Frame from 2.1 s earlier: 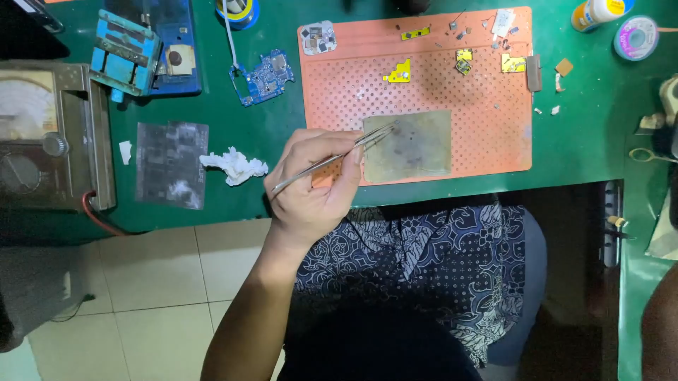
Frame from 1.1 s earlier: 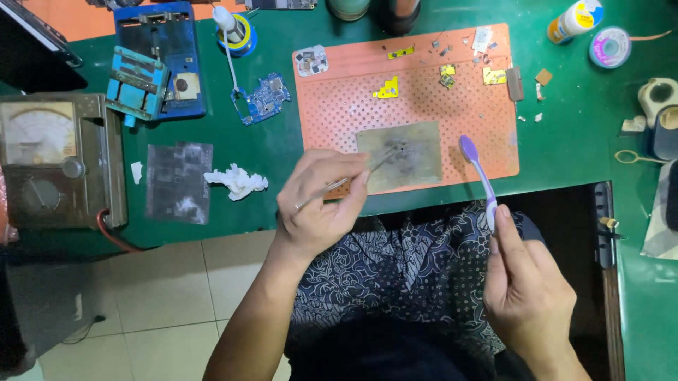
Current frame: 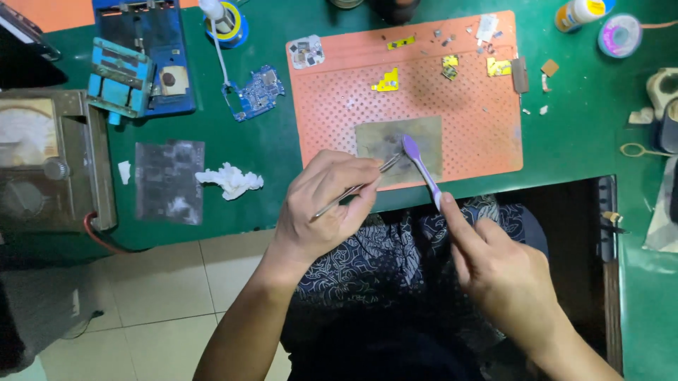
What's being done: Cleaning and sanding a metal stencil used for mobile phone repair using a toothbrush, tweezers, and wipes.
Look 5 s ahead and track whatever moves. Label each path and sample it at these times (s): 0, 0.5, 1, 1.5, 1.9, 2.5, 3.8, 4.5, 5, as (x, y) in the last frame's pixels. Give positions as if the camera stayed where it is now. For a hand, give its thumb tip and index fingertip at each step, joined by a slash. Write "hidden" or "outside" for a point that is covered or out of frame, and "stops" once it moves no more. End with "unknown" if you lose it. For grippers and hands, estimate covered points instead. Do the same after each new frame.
metal tweezers: (356, 188) (357, 188) (363, 180) (362, 186) (360, 185) (358, 184) (354, 241) (485, 271) (496, 279)
purple and white toothbrush: (435, 193) (458, 203) (459, 211) (465, 215) (468, 218) (453, 211) (618, 120) (631, 131) (631, 131)
crumpled white wipe: (230, 181) (230, 181) (230, 181) (230, 181) (230, 181) (230, 181) (230, 181) (243, 176) (411, 143)
left hand: (375, 179)/(374, 175) (379, 178)/(372, 174) (381, 178)/(374, 162) (385, 185)/(373, 167) (381, 181)/(372, 166) (375, 176)/(366, 170) (384, 237)/(377, 226) (255, 197)/(258, 181) (433, 148)/(426, 143)
right hand: (454, 242)/(446, 198) (478, 248)/(474, 211) (477, 246)/(472, 208) (478, 239)/(473, 200) (480, 235)/(474, 200) (470, 232)/(458, 189) (569, 179)/(632, 130) (471, 280)/(451, 264) (477, 283)/(457, 265)

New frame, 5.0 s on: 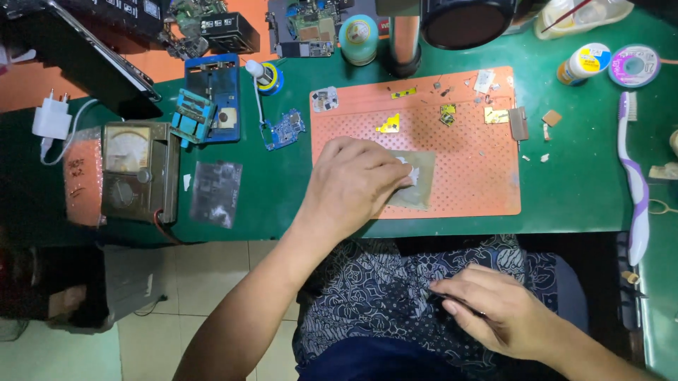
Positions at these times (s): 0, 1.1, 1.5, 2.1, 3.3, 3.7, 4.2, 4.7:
metal tweezers: (466, 306) (473, 304) (472, 302) (520, 316) (521, 285) (516, 268) (489, 243) (445, 216)
crumpled white wipe: (407, 173) (401, 191) (387, 169) (380, 210) (389, 241) (224, 190) (230, 193) (230, 193)
left hand: (412, 178)/(406, 173) (401, 186)/(412, 195) (396, 173)/(395, 170) (363, 209)/(360, 199) (378, 249)/(370, 238) (228, 197)/(211, 189) (359, 158)/(356, 163) (373, 169)/(366, 151)
right hand: (448, 307)/(430, 286) (450, 302)/(432, 283) (449, 302)/(436, 284) (502, 324)/(502, 302) (538, 294)/(512, 271) (531, 274)/(505, 254) (460, 240)/(465, 231) (426, 213)/(433, 202)

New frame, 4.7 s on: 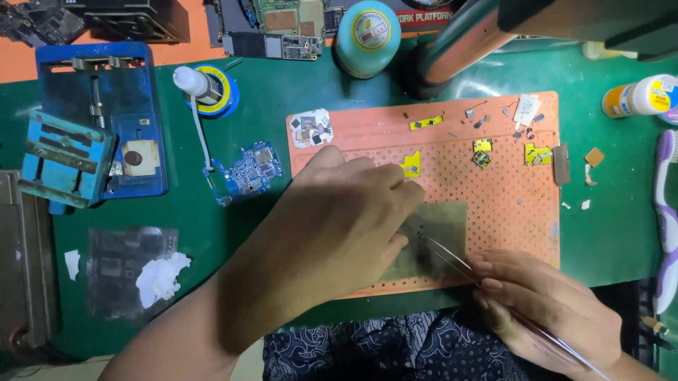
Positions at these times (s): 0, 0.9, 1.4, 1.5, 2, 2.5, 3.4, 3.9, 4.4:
metal tweezers: (514, 311) (504, 306) (522, 302) (535, 288) (531, 281) (571, 320) (569, 313) (573, 312) (578, 317)
metal stencil sheet: (131, 272) (131, 272) (131, 272) (131, 272) (139, 275) (66, 337) outside outside outside
left hand: (399, 240)/(393, 219) (407, 244)/(390, 221) (401, 247)/(395, 220) (401, 231)/(381, 222) (208, 370)/(114, 332) outside outside outside outside
right hand: (479, 300)/(490, 288) (485, 311)/(481, 294) (500, 297)/(493, 290) (516, 287)/(509, 281) (508, 273)/(508, 267) (527, 322)/(524, 297) (529, 312)/(529, 293) (529, 311)/(530, 295) (565, 312)/(543, 286)

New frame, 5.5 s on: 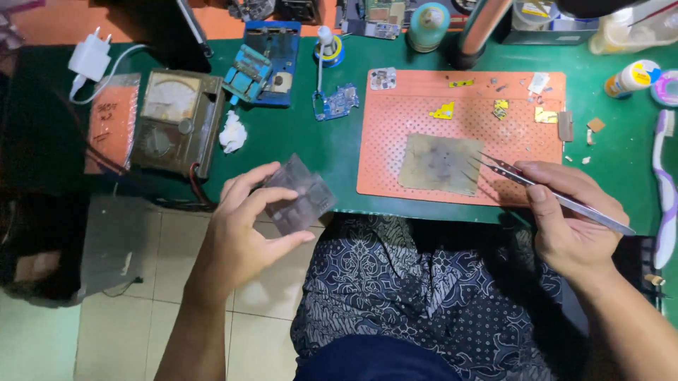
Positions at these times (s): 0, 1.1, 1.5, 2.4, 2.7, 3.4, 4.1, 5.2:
metal tweezers: (556, 197) (523, 184) (540, 189) (545, 189) (545, 185) (546, 186) (578, 201) outside
metal stencil sheet: (298, 195) (427, 104) (436, 123) (436, 129) (436, 131) (434, 133) (437, 143) (436, 150)
left hand: (309, 238)/(294, 197) (405, 141)/(423, 114) (418, 141)/(436, 128) (420, 141)/(422, 145) (418, 144)/(421, 146) (416, 158)/(426, 153) (405, 163)/(432, 162) (419, 186)/(433, 170)
right hand: (535, 181)/(528, 172) (503, 191)/(498, 178) (516, 193)/(508, 186) (519, 190)/(513, 185) (520, 187)/(514, 182) (526, 186)/(518, 183) (555, 209)/(550, 186) outside

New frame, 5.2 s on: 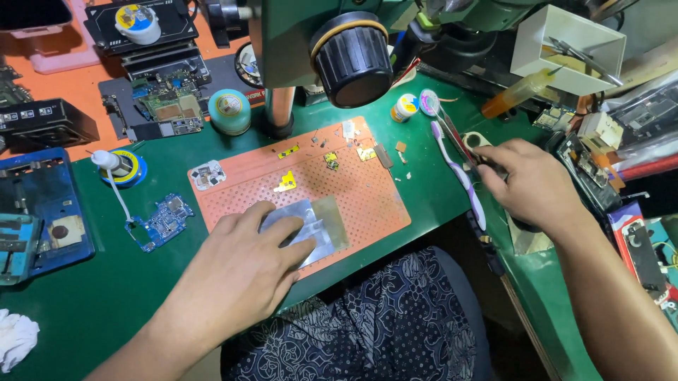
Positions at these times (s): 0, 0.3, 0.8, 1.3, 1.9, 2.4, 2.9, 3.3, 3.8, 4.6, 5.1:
metal stencil sheet: (298, 233) (297, 233) (295, 232) (294, 233) (285, 233) (287, 230) (276, 235) stops
small sandpaper scrap: (468, 166) (468, 166) (469, 164) (468, 165) (475, 175) (496, 171) (312, 233) (305, 229) stops
left hand: (300, 273)/(304, 251) (298, 274)/(304, 251) (298, 272)/(300, 253) (295, 270)/(305, 250) (285, 253)/(291, 260) (285, 256)/(296, 249) (285, 256)/(291, 244) (285, 253)/(293, 243) (288, 247)/(288, 245) (288, 248)/(281, 227) (291, 245)/(281, 228)
right hand: (481, 170)/(476, 151) (480, 156)/(472, 143) (474, 166)/(470, 151) (474, 175)/(473, 164) (479, 183)/(468, 162) (483, 168)/(490, 162) (316, 254)/(314, 239) (308, 248)/(307, 233) stops

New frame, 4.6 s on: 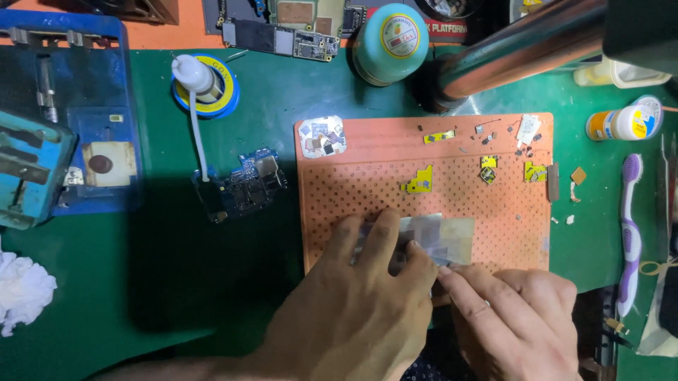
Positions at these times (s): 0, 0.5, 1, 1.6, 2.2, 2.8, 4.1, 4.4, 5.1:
metal stencil sheet: (403, 254) (401, 253) (404, 258) (433, 255) (431, 258) (444, 274) (463, 273) (459, 331) outside
small sandpaper scrap: (441, 264) (440, 262) (455, 264) (558, 286) (613, 241) stops
left hand: (424, 288)/(417, 249) (430, 286)/(416, 250) (418, 293)/(416, 259) (427, 302)/(415, 292) (428, 295)/(431, 285) (472, 293)/(465, 265) (398, 262)/(465, 239) (438, 289)/(471, 258) outside
right hand: (452, 296)/(446, 268) (445, 291)/(445, 268) (469, 284)/(473, 267) (574, 296)/(571, 288) (582, 280)/(580, 285) (427, 367)/(463, 371) (464, 374)/(466, 363) (486, 380)/(480, 371) outside

